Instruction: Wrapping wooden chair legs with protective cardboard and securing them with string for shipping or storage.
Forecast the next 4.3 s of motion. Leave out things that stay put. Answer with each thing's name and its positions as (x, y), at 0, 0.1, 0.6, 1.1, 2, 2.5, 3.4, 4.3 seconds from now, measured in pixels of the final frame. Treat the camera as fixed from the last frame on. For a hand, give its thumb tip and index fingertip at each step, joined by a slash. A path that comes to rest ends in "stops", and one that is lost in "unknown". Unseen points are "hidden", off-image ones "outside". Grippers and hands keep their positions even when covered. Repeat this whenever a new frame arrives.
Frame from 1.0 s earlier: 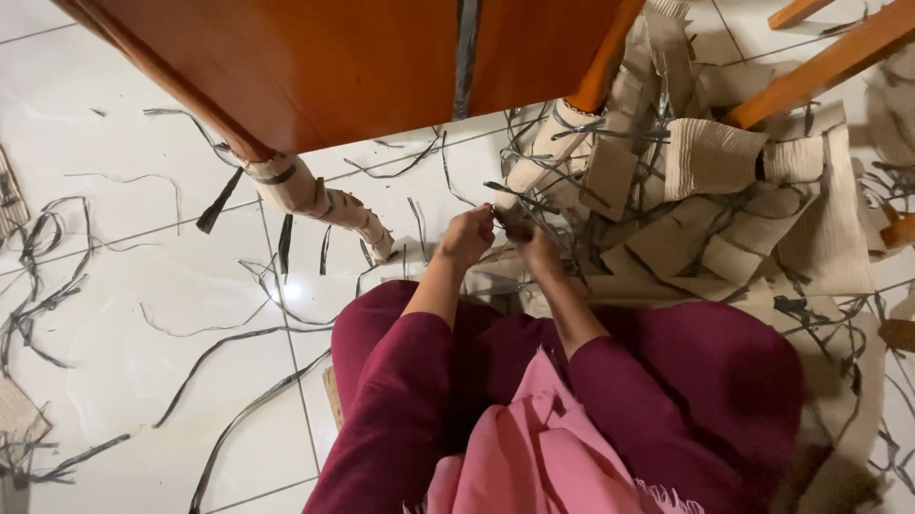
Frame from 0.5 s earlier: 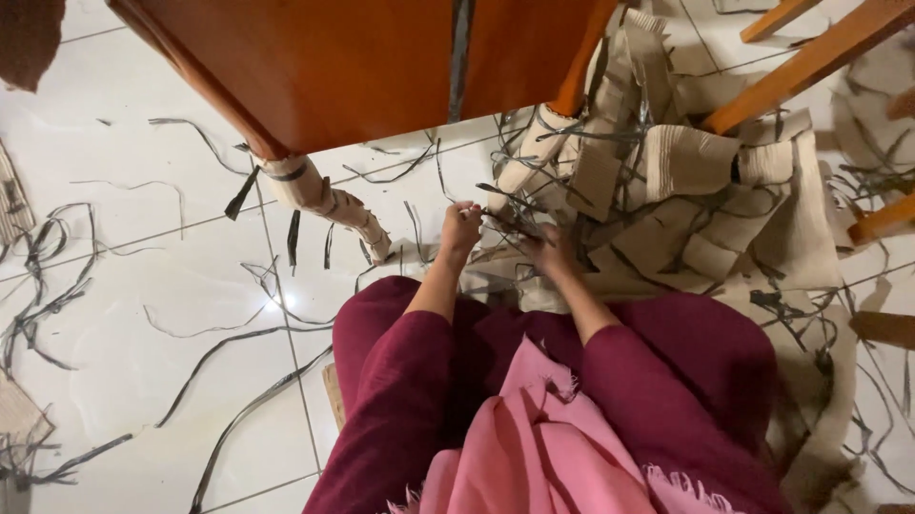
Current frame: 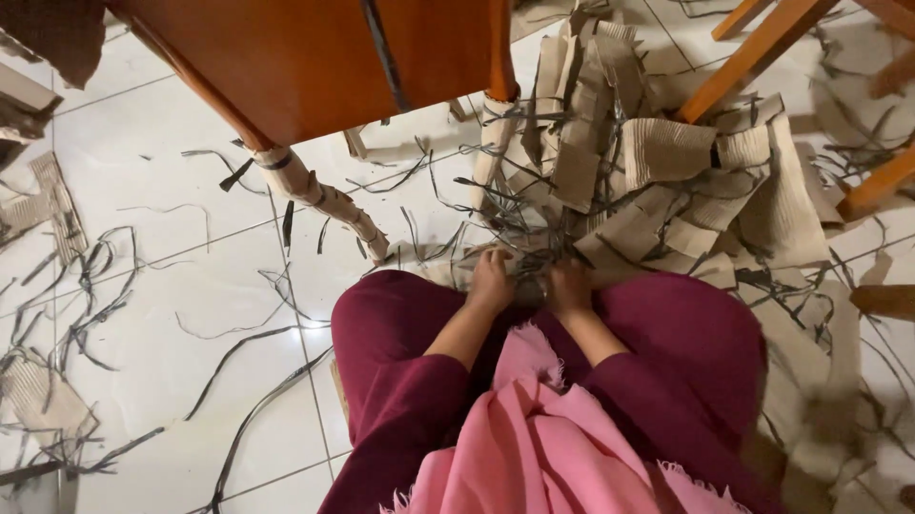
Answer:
black string strip: hidden hidden hidden hidden hidden hidden (702, 247) (770, 246)
left hand: (511, 277)/(508, 257) (513, 283)/(513, 255) (533, 317)/(544, 304) (606, 343)/(614, 331) (783, 366)/(770, 350) (702, 258)/(694, 255) (717, 224)/(726, 221) (772, 255)/(755, 258)
right hand: (545, 280)/(546, 277) (558, 259)/(556, 253) (623, 331)/(622, 320) (692, 472)/(685, 447) (751, 375)/(752, 393) (733, 287)/(728, 282) (697, 253)/(706, 241) (795, 227)/(796, 233)

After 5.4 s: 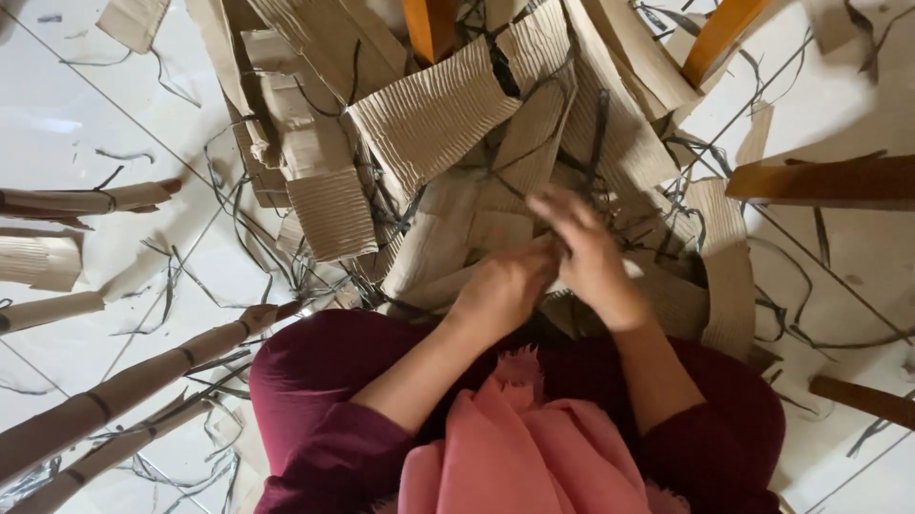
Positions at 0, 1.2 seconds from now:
black string strip: (562, 243) (581, 209)
left hand: (545, 271)/(535, 278) (563, 264)/(578, 249)
right hand: (554, 238)/(525, 198) (557, 216)/(565, 225)

